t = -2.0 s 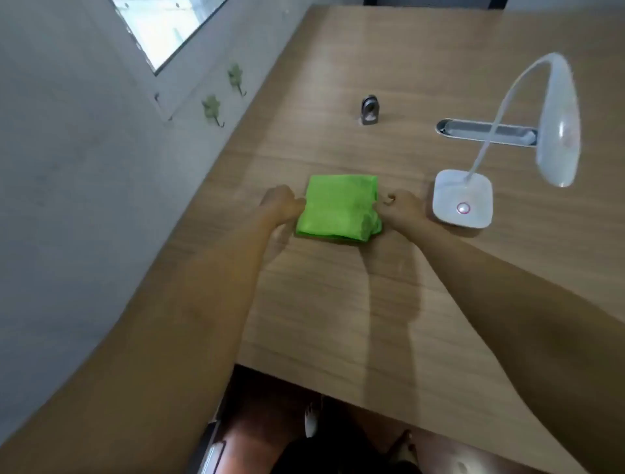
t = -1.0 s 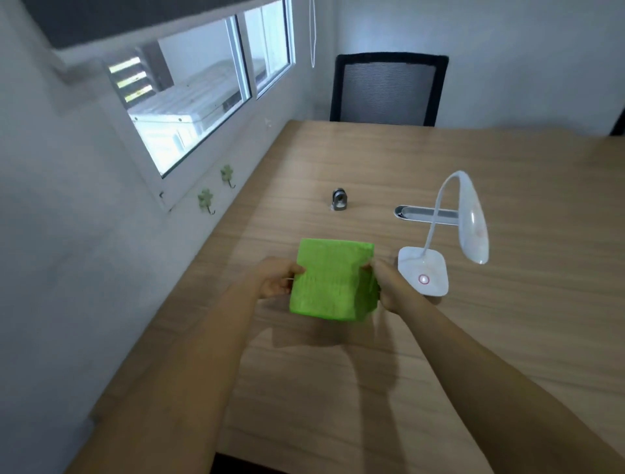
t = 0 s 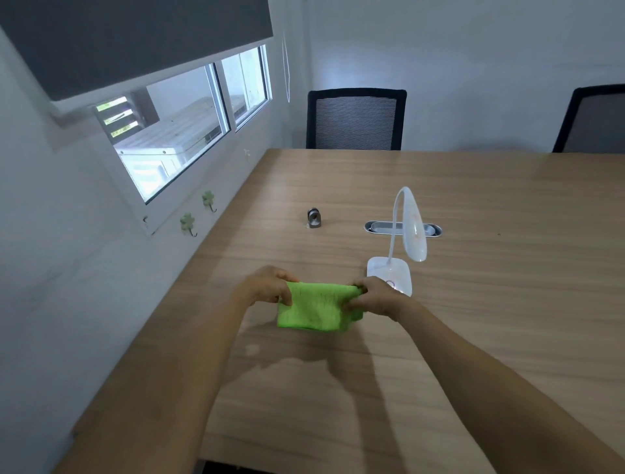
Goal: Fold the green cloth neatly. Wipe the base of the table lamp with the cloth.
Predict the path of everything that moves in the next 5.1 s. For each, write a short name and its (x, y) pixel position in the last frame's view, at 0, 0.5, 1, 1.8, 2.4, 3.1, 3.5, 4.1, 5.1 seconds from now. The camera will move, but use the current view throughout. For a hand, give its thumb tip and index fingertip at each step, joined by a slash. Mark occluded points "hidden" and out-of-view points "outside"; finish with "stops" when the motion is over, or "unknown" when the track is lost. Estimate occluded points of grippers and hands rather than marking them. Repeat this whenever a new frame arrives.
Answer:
green cloth: (318, 306) (342, 302) (413, 297) (399, 274) (392, 281) (400, 301) (392, 290) (389, 297) (391, 296)
left hand: (290, 302)/(301, 284) (316, 297)/(315, 297) (390, 312)/(390, 316) (374, 291)/(370, 266) (370, 292)/(372, 265) (371, 291)/(372, 262) (371, 292)/(372, 263) (371, 291)/(372, 265) (374, 293)/(372, 269)
right hand: (350, 306)/(347, 303) (362, 290)/(360, 294) (409, 302)/(407, 281) (423, 288)/(410, 271) (417, 292)/(395, 275) (425, 300)/(401, 291) (414, 298)/(388, 285) (408, 303)/(385, 291) (407, 302)/(390, 292)

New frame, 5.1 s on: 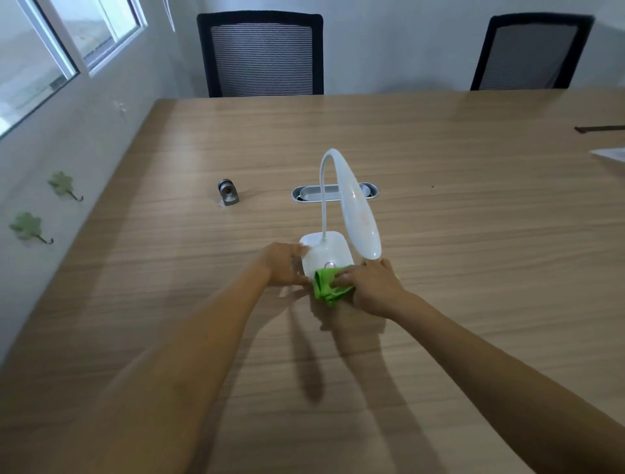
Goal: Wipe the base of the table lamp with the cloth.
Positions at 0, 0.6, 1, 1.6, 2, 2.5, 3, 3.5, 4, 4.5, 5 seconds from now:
green cloth: (331, 284) (340, 251) (343, 261) (343, 262) (353, 263) (344, 261) (346, 266) (346, 264) (361, 267) (367, 246) (372, 246)
white gooseneck table lamp: (326, 253) (328, 265) (331, 266) (332, 274) (333, 271) (320, 270) (321, 270) (321, 270) (332, 271) stops
left hand: (311, 281)/(307, 250) (306, 264)/(306, 239) (316, 276)/(310, 248) (321, 287)/(319, 249) (321, 285)/(319, 247) (314, 288)/(318, 253) (314, 288)/(317, 254) (312, 286)/(317, 252) (314, 288)/(318, 252) (314, 287)/(313, 254) (314, 288)/(313, 255)
right hand: (350, 289)/(329, 279) (364, 267)/(344, 247) (366, 274)/(345, 257) (363, 279)/(341, 256) (379, 276)/(354, 257) (349, 263)/(349, 251) (351, 266)/(354, 263) (353, 262)/(355, 264) (371, 265)/(373, 266) (379, 242)/(377, 240) (384, 240)/(380, 240)

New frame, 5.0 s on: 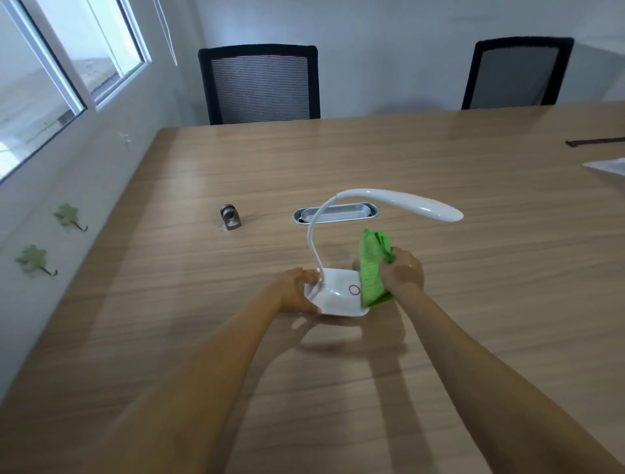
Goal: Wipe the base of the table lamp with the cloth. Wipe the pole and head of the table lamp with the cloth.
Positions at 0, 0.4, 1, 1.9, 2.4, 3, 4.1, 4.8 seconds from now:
green cloth: (375, 267) (358, 284) (355, 303) (455, 213) (434, 210) (439, 209) (430, 187) (479, 208)
left hand: (319, 311)/(317, 277) (308, 214)/(326, 213) (332, 188)/(336, 204) (335, 191)/(339, 213) (335, 192)/(338, 213) (330, 196)/(331, 218) stops
right hand: (387, 261)/(383, 260) (372, 281)/(367, 275) (374, 300)/(374, 291) (461, 216)/(471, 212) (438, 213)/(434, 204) (445, 214)/(441, 204) (431, 191)/(430, 191) (478, 207)/(482, 208)

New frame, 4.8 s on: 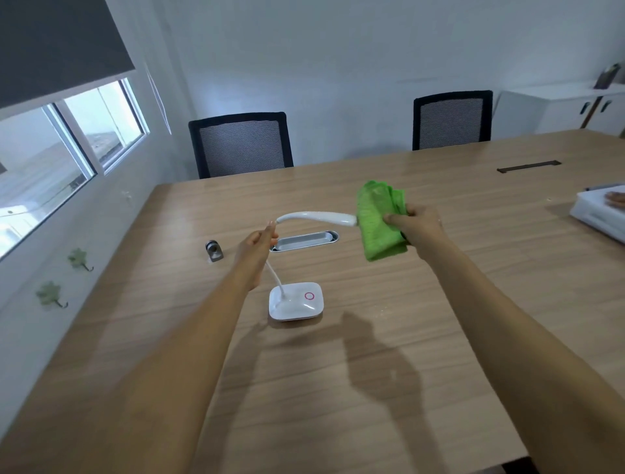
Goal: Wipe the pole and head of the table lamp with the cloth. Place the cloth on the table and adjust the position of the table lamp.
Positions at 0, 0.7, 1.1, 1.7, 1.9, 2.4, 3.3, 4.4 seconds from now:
green cloth: (381, 220) (322, 195) (349, 189) (334, 188) (342, 199) (376, 215) (297, 299) (296, 317)
white gooseneck table lamp: (296, 301) (297, 302) (296, 302) (296, 302) (295, 301) (295, 301) (279, 300) (285, 299)
left hand: (276, 221)/(281, 236) (275, 222)/(281, 238) (275, 223)/(280, 239) (274, 224)/(280, 239) (276, 224)/(282, 240) (277, 223)/(282, 238) (275, 225)/(281, 238) (255, 290)/(255, 306)
right hand: (379, 219)/(384, 220) (332, 185)/(330, 186) (351, 182)/(358, 184) (348, 192)/(345, 191) (341, 207)/(347, 205) (373, 212)/(375, 211) (299, 294)/(302, 297) (300, 319)/(302, 313)

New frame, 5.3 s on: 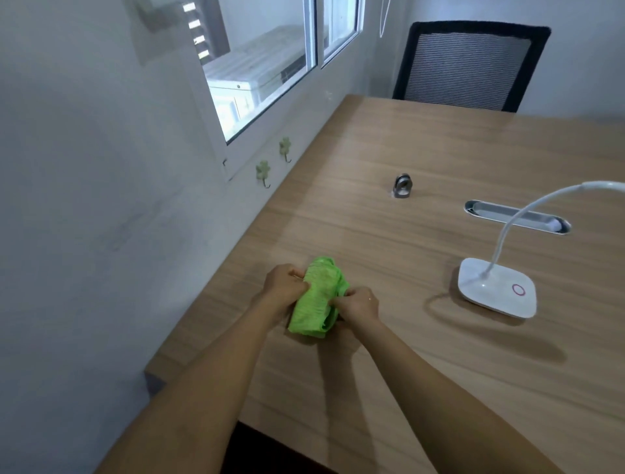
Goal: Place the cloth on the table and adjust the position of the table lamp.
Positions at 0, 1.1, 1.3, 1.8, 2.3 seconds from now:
left hand: (310, 284)/(307, 279) (495, 308)/(490, 289) (500, 323)/(497, 295) (497, 309)/(469, 287) (472, 297)/(448, 273)
right hand: (331, 301)/(337, 306) (552, 298)/(544, 286) (526, 296)/(518, 270) (539, 315)/(512, 289) (521, 331)/(492, 297)

